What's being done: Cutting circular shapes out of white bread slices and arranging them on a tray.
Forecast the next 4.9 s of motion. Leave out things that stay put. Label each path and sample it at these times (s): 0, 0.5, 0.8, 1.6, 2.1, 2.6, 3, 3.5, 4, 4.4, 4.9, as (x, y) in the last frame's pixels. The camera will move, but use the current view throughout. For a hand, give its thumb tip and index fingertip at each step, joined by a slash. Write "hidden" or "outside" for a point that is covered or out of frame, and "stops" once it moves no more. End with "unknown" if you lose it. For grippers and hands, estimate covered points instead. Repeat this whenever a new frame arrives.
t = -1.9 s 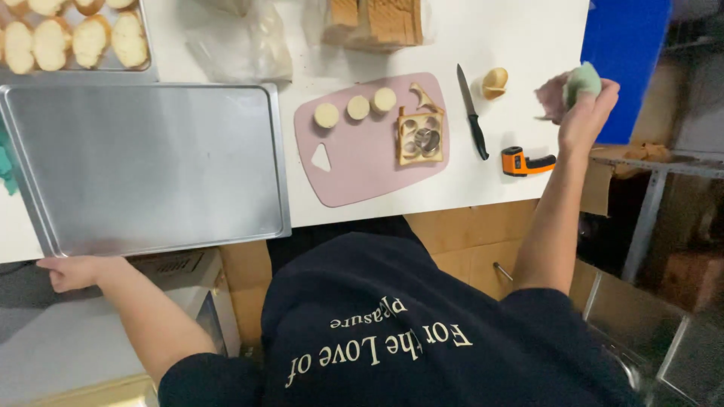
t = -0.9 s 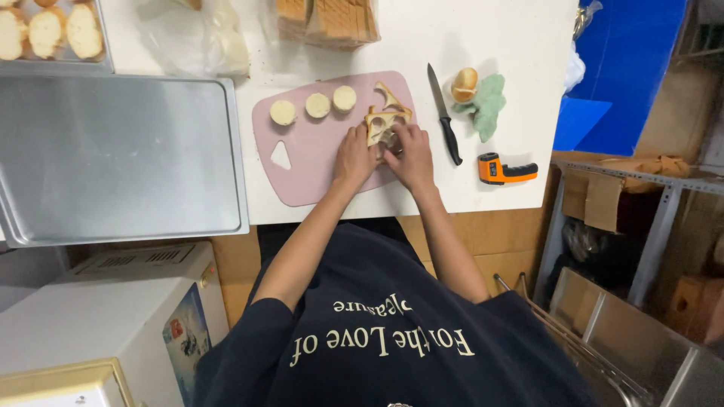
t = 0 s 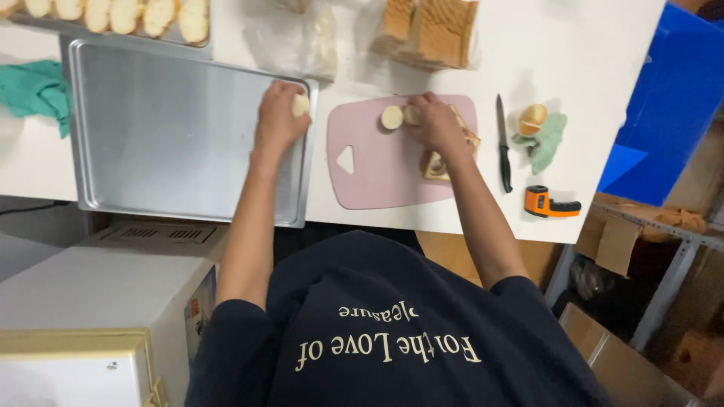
bread round: (300, 105) (271, 96) (263, 90) (223, 84) stops
bread round: (413, 114) (431, 110) (335, 133) (254, 119) (271, 123) (274, 144) (232, 115) (217, 113) stops
bread round: (391, 116) (391, 116) (391, 116) (391, 116) (391, 116) (391, 116) (391, 116) (314, 127) (196, 84) (193, 78) (193, 78)
left hand: (310, 117)/(308, 96) (283, 106)/(272, 80) (271, 105)/(265, 72) (236, 136)/(235, 113) (255, 126)/(249, 108) (263, 129)/(253, 119) (233, 121)/(221, 110) (287, 139)/(291, 129) (187, 112)/(181, 108) (243, 65)/(244, 57) outside
right hand: (412, 127)/(408, 104) (418, 123)/(426, 97) (331, 145)/(331, 117) (244, 136)/(247, 102) (267, 136)/(267, 109) (264, 156)/(264, 128) (352, 122)/(369, 88) (305, 138)/(306, 113) (196, 99)/(176, 62) (328, 116)/(330, 116) (479, 191)/(484, 186)

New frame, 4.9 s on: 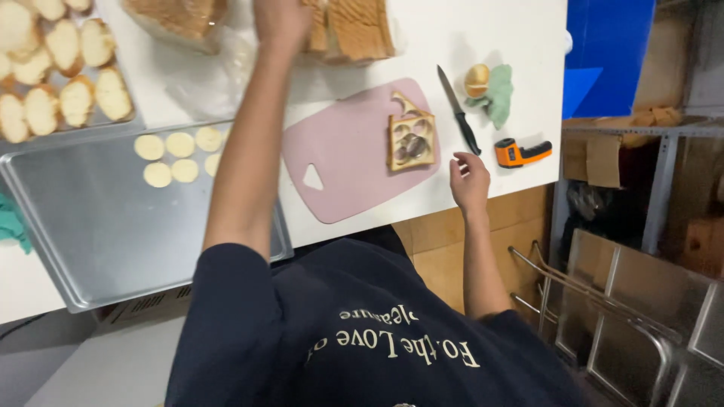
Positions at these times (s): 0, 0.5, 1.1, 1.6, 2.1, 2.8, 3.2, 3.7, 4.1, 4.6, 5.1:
round metal cutter: (415, 146) (415, 146) (421, 135) (353, 143) (351, 143) hidden hidden (345, 127) (352, 137) (331, 146) (332, 147)
white bread slice: hidden hidden (312, 114) (342, 156) stops
left hand: outside (291, 17)/(282, 16) (294, 118)/(289, 114) (339, 173)/(306, 141) (341, 180)/(312, 135) (340, 181)/(312, 137) (340, 180)/(313, 139) (341, 179)/(310, 137) stops
right hand: (452, 159)/(455, 153) (432, 136)/(439, 123) (407, 147)/(417, 122) (351, 158)/(352, 129) (349, 158)/(347, 130) (316, 124)/(319, 90) (340, 104)/(362, 80) (341, 127)/(348, 100) (348, 147)/(351, 127) (329, 162)/(324, 134) (301, 131)/(297, 97)

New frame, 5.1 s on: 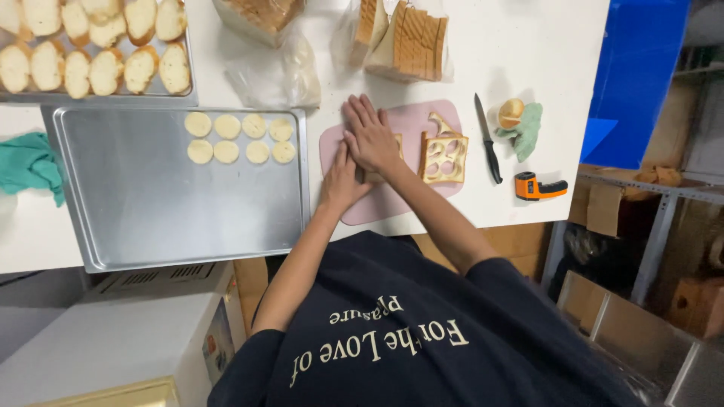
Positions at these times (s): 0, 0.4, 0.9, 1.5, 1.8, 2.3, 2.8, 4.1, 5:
round metal cutter: (373, 152) (373, 152) (374, 153) (385, 173) (381, 171) hidden hidden (377, 164) (338, 160)
left hand: (375, 184)/(351, 136) (373, 189)/(354, 139) (374, 186)/(358, 137) (375, 185)/(358, 135) (372, 186)/(358, 134) (369, 191)/(361, 139) (365, 187)/(363, 142) (386, 178)/(373, 149) (327, 181)/(316, 164)
right hand: (347, 133)/(350, 100) (360, 125)/(374, 102) (373, 167)/(365, 146) (385, 184)/(388, 157) (376, 185)/(379, 157) (350, 156)/(355, 124) (363, 143)/(379, 116) (387, 163)/(387, 162) (347, 153)/(343, 148)

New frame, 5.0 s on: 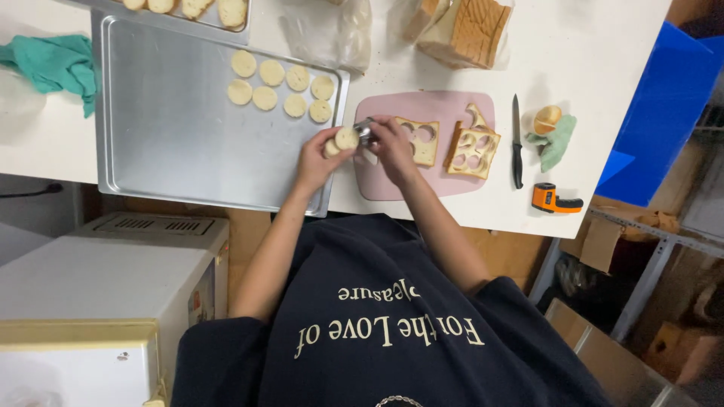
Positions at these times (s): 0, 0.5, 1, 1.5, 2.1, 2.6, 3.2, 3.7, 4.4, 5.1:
round metal cutter: (364, 132) (429, 150) (429, 153) hidden hidden (423, 150) (308, 163) (328, 153) hidden hidden
white bread slice: (415, 141) (415, 141) (415, 141) (415, 141) (415, 141) (415, 141) (415, 141) (415, 141) (411, 135) (473, 158)
bread round: (346, 138) (346, 127) (346, 127) (343, 131) (315, 138) (311, 134) stops
bread round: (333, 147) (290, 138) (284, 138) (279, 139) (282, 134) (285, 130) stops
bread round: hidden hidden hidden (271, 142) hidden hidden (265, 124) (259, 121) stops
left hand: (350, 150)/(342, 131) (305, 144)/(291, 119) (310, 142)/(302, 124) (345, 147)/(343, 115) (319, 153)/(308, 124) (295, 140)/(280, 117) (271, 144)/(251, 119) (306, 171)/(293, 147) (345, 151)/(344, 140) (450, 12)/(441, 4)
right hand: (376, 126)/(372, 121) (421, 159)/(434, 137) (419, 162)/(432, 138) (414, 122)/(440, 98) (430, 120)/(454, 108) (420, 161)/(426, 138) (313, 180)/(311, 165) (331, 167)/(336, 147) (424, 160)/(426, 159) (457, 187)/(462, 175)

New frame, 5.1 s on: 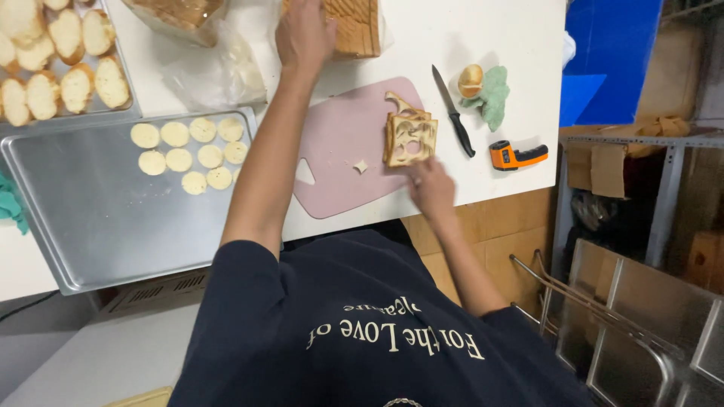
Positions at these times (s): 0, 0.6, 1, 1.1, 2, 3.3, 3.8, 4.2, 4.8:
round metal cutter: hidden hidden (443, 155) (440, 150) (349, 145) (347, 146) (331, 153) hidden hidden
white bread slice: hidden hidden (328, 41) (338, 106) (340, 158) stops
left hand: (331, 19)/(320, 15) (326, 26)/(319, 17) (309, 59)/(307, 63) (318, 115)/(319, 114) (331, 162)/(325, 164) (337, 165)/(330, 169) (332, 170)/(329, 171) stops
right hand: (408, 179)/(408, 166) (381, 168)/(385, 161) (445, 148)/(444, 141) (438, 145)/(442, 134) (338, 156)/(347, 116) (347, 154)/(344, 128) (331, 167)/(329, 141) (301, 140)/(303, 103) (321, 118)/(340, 93)

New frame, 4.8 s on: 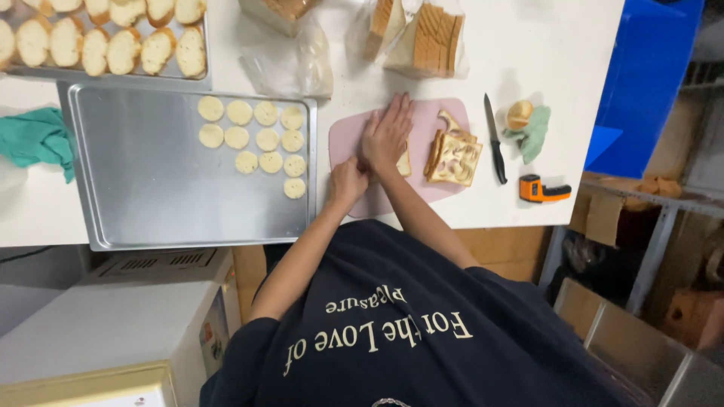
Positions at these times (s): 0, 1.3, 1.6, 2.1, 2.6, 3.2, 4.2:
round metal cutter: hidden (384, 168) (391, 165) (401, 160) (411, 155) (406, 163) hidden
right hand: (374, 115)/(396, 96) (374, 179)/(382, 147) (359, 153)/(366, 121) (379, 139)/(399, 117) (402, 167)/(409, 143) (399, 175)/(406, 150) (385, 146)/(401, 118)

